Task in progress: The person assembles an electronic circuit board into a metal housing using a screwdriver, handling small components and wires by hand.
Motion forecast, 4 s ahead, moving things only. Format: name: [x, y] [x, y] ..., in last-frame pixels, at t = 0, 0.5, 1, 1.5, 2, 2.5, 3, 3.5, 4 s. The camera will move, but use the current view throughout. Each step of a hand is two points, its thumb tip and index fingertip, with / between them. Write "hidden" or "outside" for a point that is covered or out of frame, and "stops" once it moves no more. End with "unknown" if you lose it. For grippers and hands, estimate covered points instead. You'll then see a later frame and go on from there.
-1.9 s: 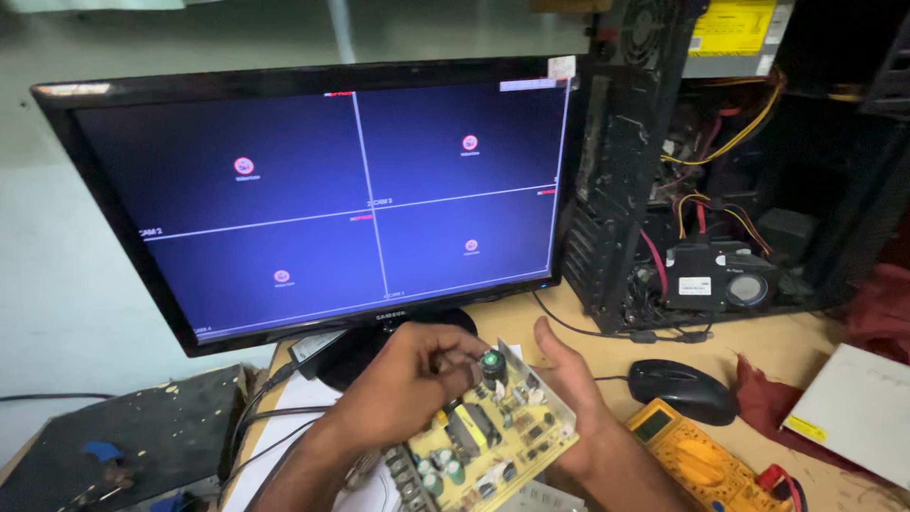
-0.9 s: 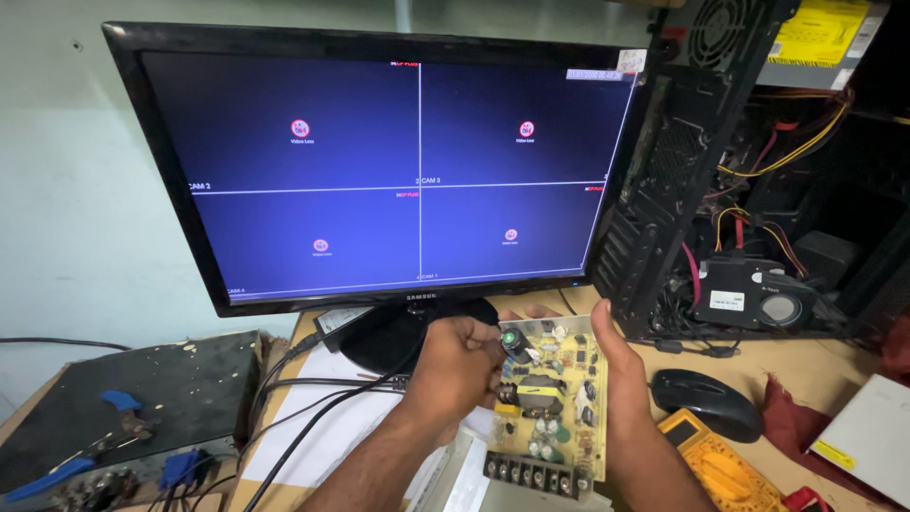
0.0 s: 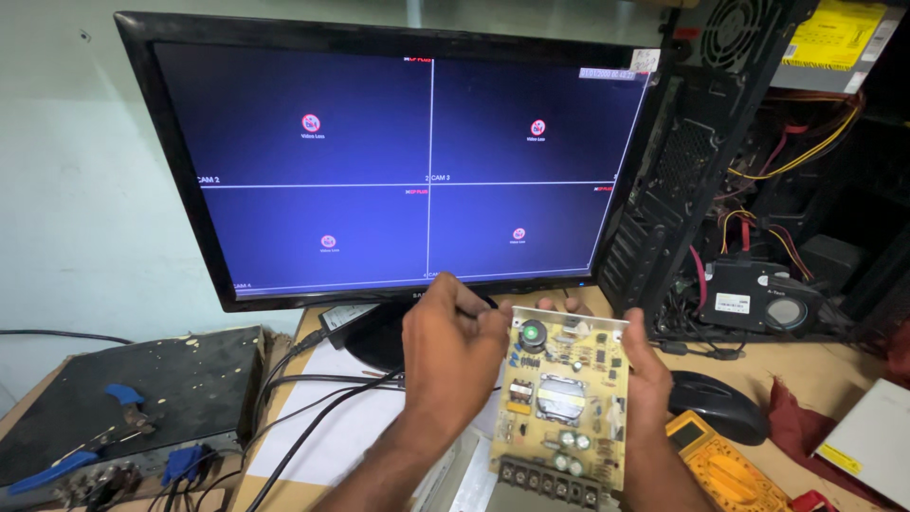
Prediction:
yellow power supply circuit board: [563, 407] [578, 397] [571, 396] [566, 396] [569, 396] [563, 397] [556, 404] [638, 346] [635, 350]
left hand: [496, 318]/[479, 326] [512, 299]/[522, 291] [520, 315]/[519, 310] [518, 315]/[518, 308] [521, 314]/[525, 310] [519, 317]/[518, 312] [511, 328]/[509, 319] [512, 392]/[506, 402] [501, 388]/[518, 386]
right hand: [638, 307]/[569, 304] [658, 301]/[585, 296] [656, 306]/[576, 295] [647, 305]/[564, 285] [660, 308]/[578, 298] [653, 320]/[581, 314] [629, 316]/[565, 308] [742, 315]/[685, 286] [734, 322]/[642, 287]

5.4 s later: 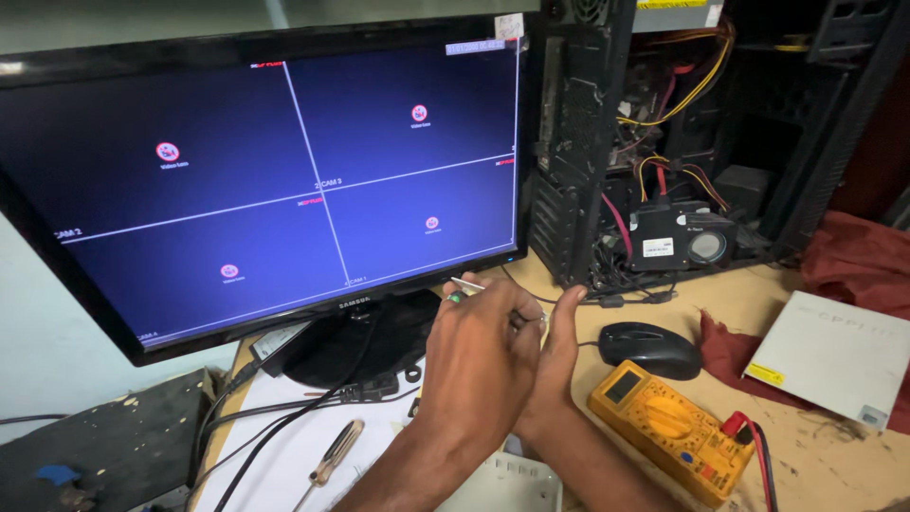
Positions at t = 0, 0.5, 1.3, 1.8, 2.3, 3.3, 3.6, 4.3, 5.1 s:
yellow power supply circuit board: [500, 348] [498, 374] [534, 341] [541, 325] [537, 331] stops
left hand: [528, 325]/[525, 322] [486, 282]/[507, 264] [530, 335]/[536, 321] [491, 502]/[491, 499] outside/[479, 495] [463, 507]/[463, 503] [533, 438]/[542, 425] [582, 310]/[576, 313] [585, 331]/[593, 317]
right hand: [586, 284]/[473, 283] [583, 273]/[485, 263] [602, 277]/[499, 269] [639, 275]/[558, 263] [636, 274]/[553, 263] [635, 271]/[553, 266] [631, 270]/[547, 264] [616, 282]/[540, 271] [623, 285]/[529, 262]

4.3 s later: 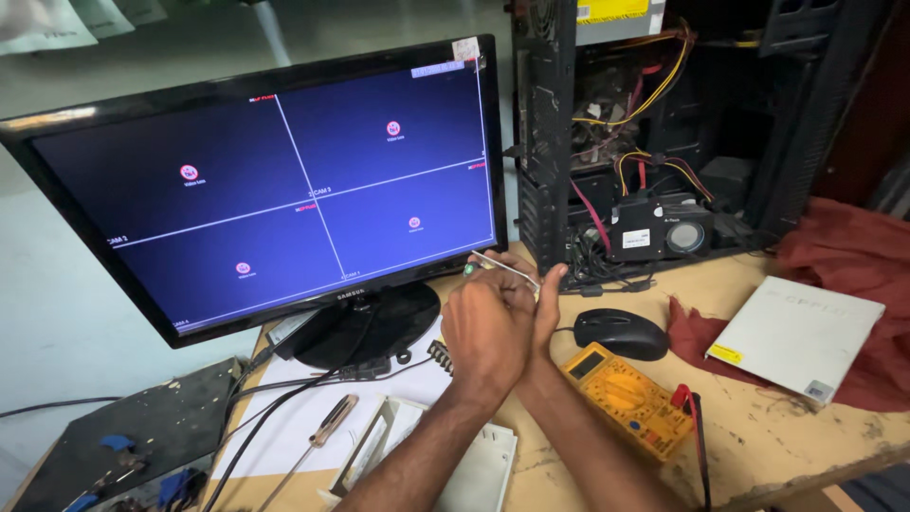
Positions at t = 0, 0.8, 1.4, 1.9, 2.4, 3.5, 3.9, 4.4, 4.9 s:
yellow power supply circuit board: [492, 313] [494, 313] [492, 313] [498, 314] [493, 316] [494, 313] [480, 318] [446, 339] [436, 342]
flat aluminium bar: [397, 439] [397, 439] [397, 439] [385, 427] [383, 428] [410, 468] [382, 409] [348, 318] [332, 318]
left hand: [521, 288]/[519, 292] [522, 305]/[530, 294] [417, 359]/[401, 369] [404, 455]/[371, 441] [408, 451]/[376, 444] [427, 478]/[424, 451] [410, 427]/[405, 410] [397, 337]/[399, 319] [401, 356]/[384, 316]
right hand: [568, 267]/[502, 260] [570, 269]/[491, 252] [579, 266]/[506, 248] [576, 265]/[510, 248] [573, 264]/[504, 248] [575, 262]/[506, 248] [569, 265]/[494, 251] [531, 276]/[463, 270] [527, 284]/[459, 275]

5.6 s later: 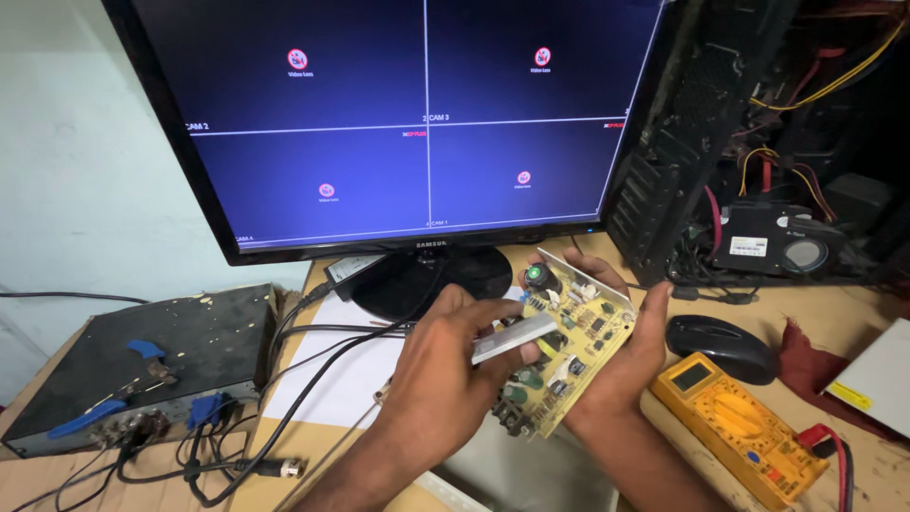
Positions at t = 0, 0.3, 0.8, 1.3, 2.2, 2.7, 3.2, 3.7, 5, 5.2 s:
yellow power supply circuit board: [559, 344] [558, 340] [564, 339] [548, 409] [553, 483] [557, 478] [554, 490] [552, 491] [565, 428] [566, 418]
flat aluminium bar: [512, 338] [521, 349] [529, 341] [520, 389] [538, 439] [541, 438] [539, 449] [538, 469] [563, 455] [558, 469]
left hand: [536, 352]/[518, 309] [539, 360]/[523, 310] [531, 367]/[523, 315] [519, 415]/[547, 363] [512, 476]/[561, 432] [516, 479]/[561, 433] [515, 490]/[556, 434] [509, 493]/[543, 447] [526, 464]/[537, 429] [541, 466]/[549, 442]
right hand: [671, 284]/[574, 255] [674, 284]/[577, 256] [689, 283]/[586, 251] [663, 245]/[585, 247] [615, 262]/[560, 276] [614, 262]/[556, 277] [615, 263]/[556, 279] [614, 262]/[555, 281] [556, 276]/[513, 302] [547, 284]/[507, 311]

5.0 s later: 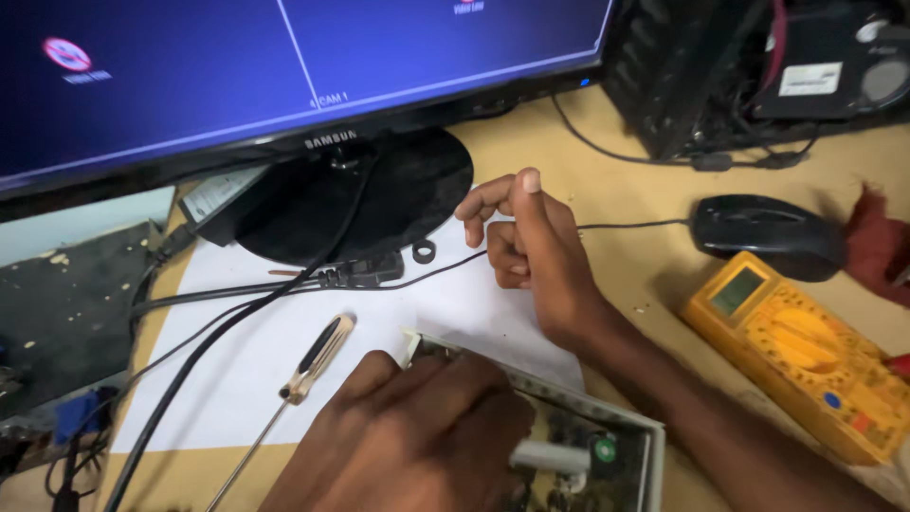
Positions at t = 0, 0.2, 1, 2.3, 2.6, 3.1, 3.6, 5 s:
yellow power supply circuit board: [547, 448] [551, 445] [549, 447] [519, 468] stops
flat aluminium bar: [547, 457] [539, 483] hidden hidden hidden hidden hidden hidden
screwdriver with clear and black handle: [296, 390] [296, 390] [296, 390] [296, 390] [296, 390] [296, 390] [296, 390] [632, 188]
left hand: [491, 473]/[507, 421] [514, 476]/[525, 439] [518, 483]/[517, 468] [474, 511]/[487, 471] [457, 498]/[468, 476] [478, 436]/[465, 430] [273, 259]/[271, 259] [636, 161]/outside
right hand: [529, 170]/[468, 215] [513, 186]/[458, 231] [492, 201]/[441, 247] [500, 201]/[447, 240] [498, 201]/[446, 243] [531, 169]/[469, 215] [634, 84]/[585, 137] [620, 118]/[492, 58]

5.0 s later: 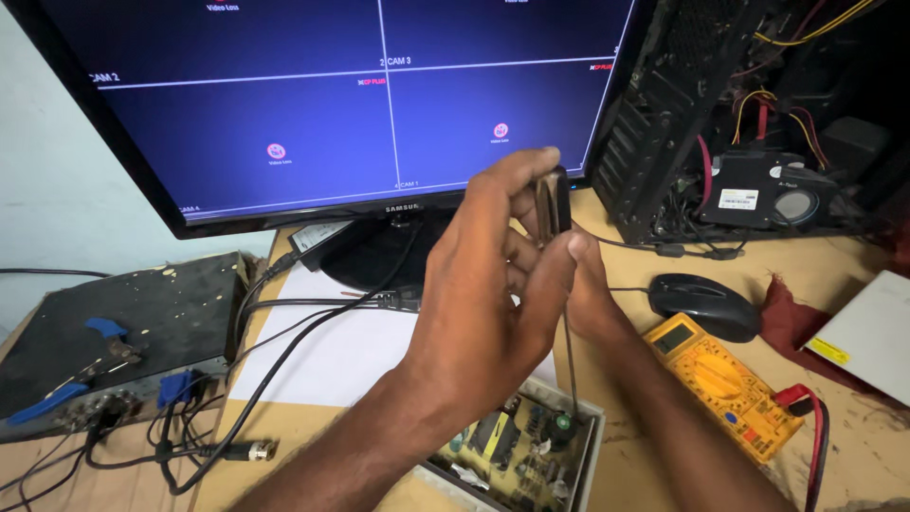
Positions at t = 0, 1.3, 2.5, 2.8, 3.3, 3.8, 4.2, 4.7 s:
yellow power supply circuit board: [509, 441] [509, 441] [509, 441] [442, 381] [441, 384] [439, 384] [446, 378] [466, 336]
open grey housing: [509, 441] [509, 441] [463, 402] [460, 404] [459, 407] [457, 405] [463, 399] [484, 367]
screwdriver with clear and black handle: [559, 256] [644, 311] hidden hidden hidden hidden hidden hidden
left hand: [566, 247]/[542, 155] [653, 332]/[683, 245] [743, 352]/[749, 284] [721, 357]/[762, 262] [706, 371]/[743, 280] [697, 365]/[742, 285] [711, 329]/[751, 255] [683, 361]/[740, 278]
right hand: [573, 225]/[511, 180] [547, 264]/[511, 249] [447, 358]/[405, 358] [445, 361]/[408, 359] [445, 363]/[408, 364] [442, 361]/[405, 362] [453, 354]/[426, 346] [485, 304]/[463, 276]

